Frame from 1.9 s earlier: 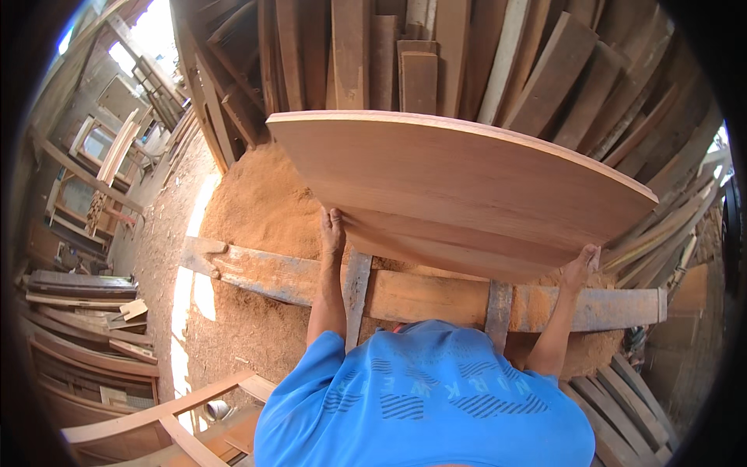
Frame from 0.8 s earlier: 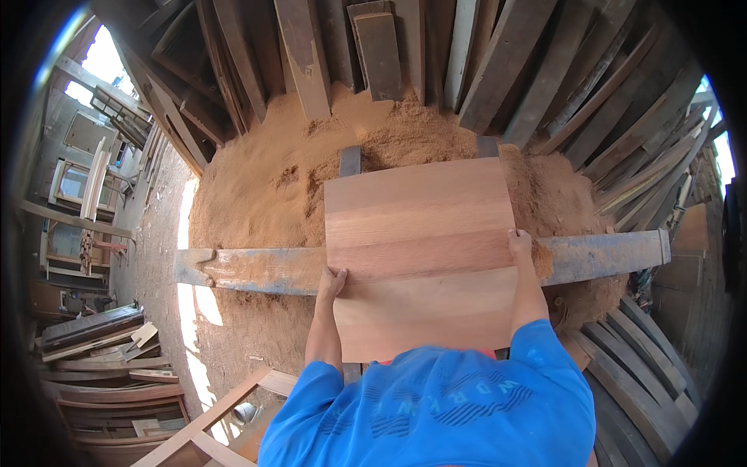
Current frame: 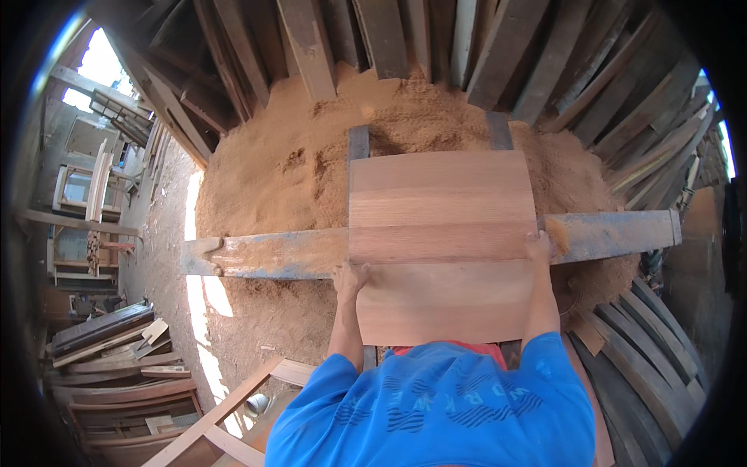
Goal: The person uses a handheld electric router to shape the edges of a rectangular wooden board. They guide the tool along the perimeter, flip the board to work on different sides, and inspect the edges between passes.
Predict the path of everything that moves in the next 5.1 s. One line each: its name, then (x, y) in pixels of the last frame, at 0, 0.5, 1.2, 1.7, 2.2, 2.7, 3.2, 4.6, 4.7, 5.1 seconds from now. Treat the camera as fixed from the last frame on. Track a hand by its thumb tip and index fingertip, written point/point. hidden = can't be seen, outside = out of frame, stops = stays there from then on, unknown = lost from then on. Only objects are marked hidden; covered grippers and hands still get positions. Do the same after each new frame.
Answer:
rectangular wooden board: (444, 245) (431, 244) (437, 248) (436, 248) (437, 250) (435, 251) (440, 251) hidden hidden (447, 262)
left hand: (367, 267)/(343, 261) (357, 284)/(332, 272) (367, 288)/(343, 283) (364, 288)/(341, 283) (364, 290)/(339, 283) (363, 286)/(339, 276) (377, 292)/(355, 275) unknown
right hand: (527, 232)/(538, 228) (521, 279)/(522, 283) (524, 289)/(536, 288) (519, 294)/(532, 290) (512, 304)/(534, 294) (499, 301)/(523, 289) (492, 359)/(511, 348) (524, 362)/(519, 367) (527, 357)/(521, 364) (525, 371)/(521, 374)

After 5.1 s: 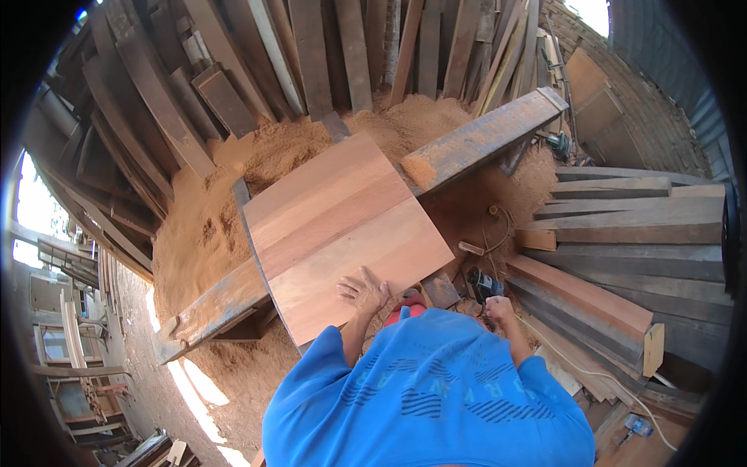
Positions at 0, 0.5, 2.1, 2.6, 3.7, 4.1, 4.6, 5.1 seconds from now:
rectangular wooden board: (344, 236) (349, 229) (363, 225) (385, 220) (349, 231) (356, 234) (352, 238) (349, 241)
gray and blue electric router: (487, 286) (487, 286) (487, 286) (487, 286) (496, 212) (473, 218) (466, 237) (469, 250)
left hand: (385, 284)/(359, 270) (404, 255)/(388, 235) (392, 243)/(373, 227) (401, 246)/(383, 228) (413, 241)/(394, 224) (432, 260)/(414, 243) (445, 271)/(438, 262) (443, 275)/(438, 268)
right hand: (487, 299)/(486, 305) (511, 349)/(509, 353) (494, 313)/(492, 319) (485, 304)/(479, 304) (507, 257)/(508, 246) (493, 267)/(493, 256) (482, 290)/(483, 278) (477, 302)/(480, 292)

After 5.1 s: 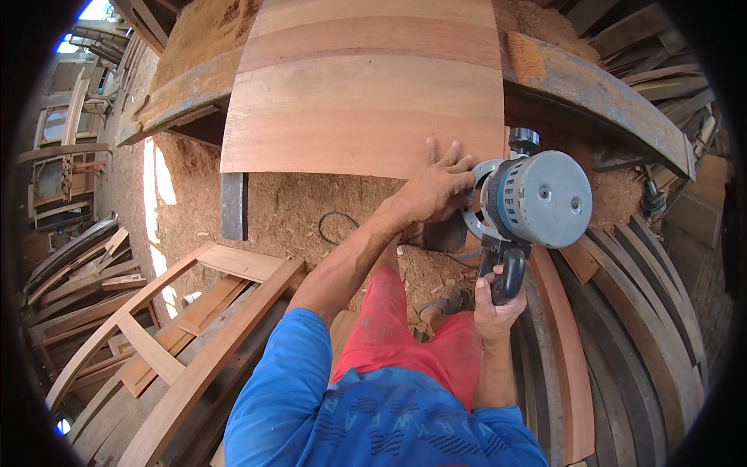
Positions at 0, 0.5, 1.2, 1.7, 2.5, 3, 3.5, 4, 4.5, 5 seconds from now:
gray and blue electric router: (528, 201) (530, 204) (533, 194) (532, 185) (533, 163) (533, 152) (530, 199) (532, 149) (532, 137) (532, 118)
left hand: (466, 202)/(466, 188) (467, 198)/(467, 185) (469, 191)/(465, 175) (469, 184)/(468, 168) (471, 177)/(471, 148) (467, 167)/(468, 143) (463, 194)/(462, 181) (467, 155)/(466, 141) (465, 152)/(468, 126) (471, 155)/(466, 114)
right hand: (481, 280)/(496, 268) (479, 276)/(493, 266) (485, 268)/(497, 258) (486, 261)/(497, 250) (489, 242)/(501, 232) (491, 233)/(501, 223) (480, 272)/(492, 263) (491, 230)/(502, 220) (493, 217)/(504, 207) (496, 199)/(507, 191)

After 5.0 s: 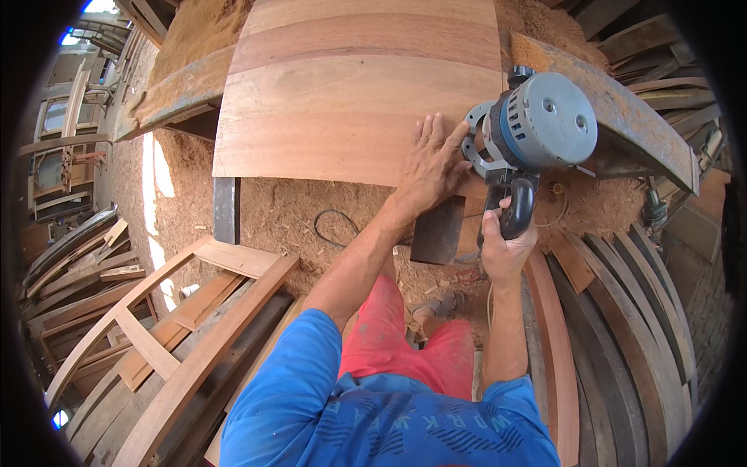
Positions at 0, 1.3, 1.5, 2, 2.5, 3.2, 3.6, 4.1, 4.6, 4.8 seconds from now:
gray and blue electric router: (532, 128) (529, 192) (534, 149) (531, 99) (528, 78) (523, 49) (525, 58) (522, 181) (526, 96) (526, 76)
left hand: (467, 165)/(463, 122) (455, 150)/(436, 109) (458, 151)/(437, 109) (462, 155)/(432, 112) unknown
right hand: (489, 213)/(501, 205) (476, 269)/(488, 260) (488, 234)/(500, 226) (497, 184)/(507, 173) (500, 160)/(510, 150) (501, 122)/(510, 115) (500, 134)/(510, 127) (477, 255)/(488, 247) (491, 179)/(503, 171) (496, 156)/(506, 147)

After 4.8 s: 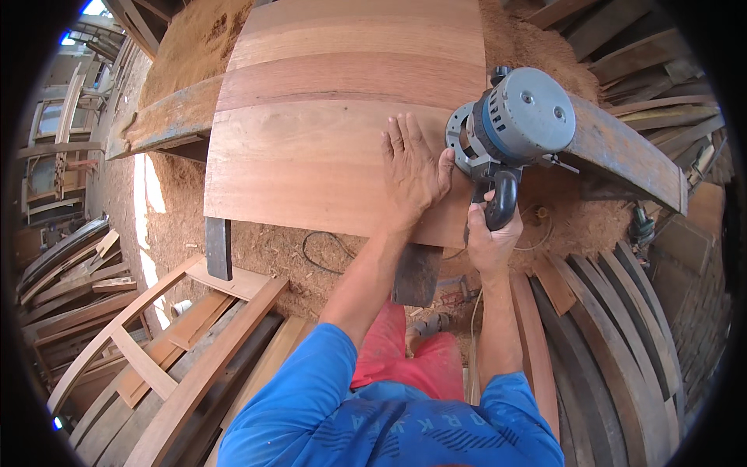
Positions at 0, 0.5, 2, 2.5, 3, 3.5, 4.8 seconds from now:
gray and blue electric router: (511, 124) (512, 93) (508, 64) (507, 54) (515, 111) (518, 134) (504, 43)
left hand: (449, 150)/(408, 116) (457, 159)/(415, 120) (462, 162)/(416, 121) (462, 162)/(415, 122) (458, 157)/(412, 119) (458, 158)/(411, 120) unknown
right hand: (476, 206)/(486, 197) (483, 173)/(493, 163) (487, 137)/(495, 129) (487, 127)/(496, 120) (482, 192)/(492, 186) (480, 217)/(490, 210) (488, 111)/(496, 103)

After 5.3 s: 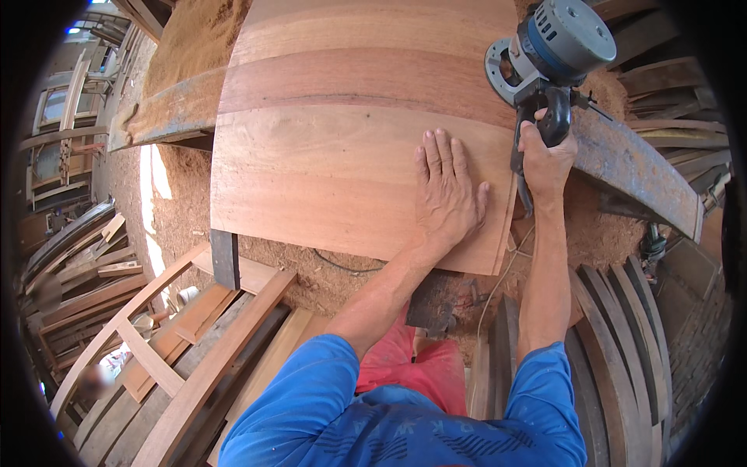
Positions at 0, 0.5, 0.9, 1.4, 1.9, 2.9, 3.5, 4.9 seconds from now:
gray and blue electric router: (551, 51) (557, 121) (556, 172) (555, 88) (551, 50) (547, 36) (546, 30) (552, 55)
right hand: (527, 122)/(535, 117) (516, 206)/(527, 198) (505, 254)/(517, 246) (520, 172)/(529, 164) (525, 126)/(532, 120) (526, 109)/(532, 104) (526, 102)/(532, 97) (524, 134)/(532, 126)

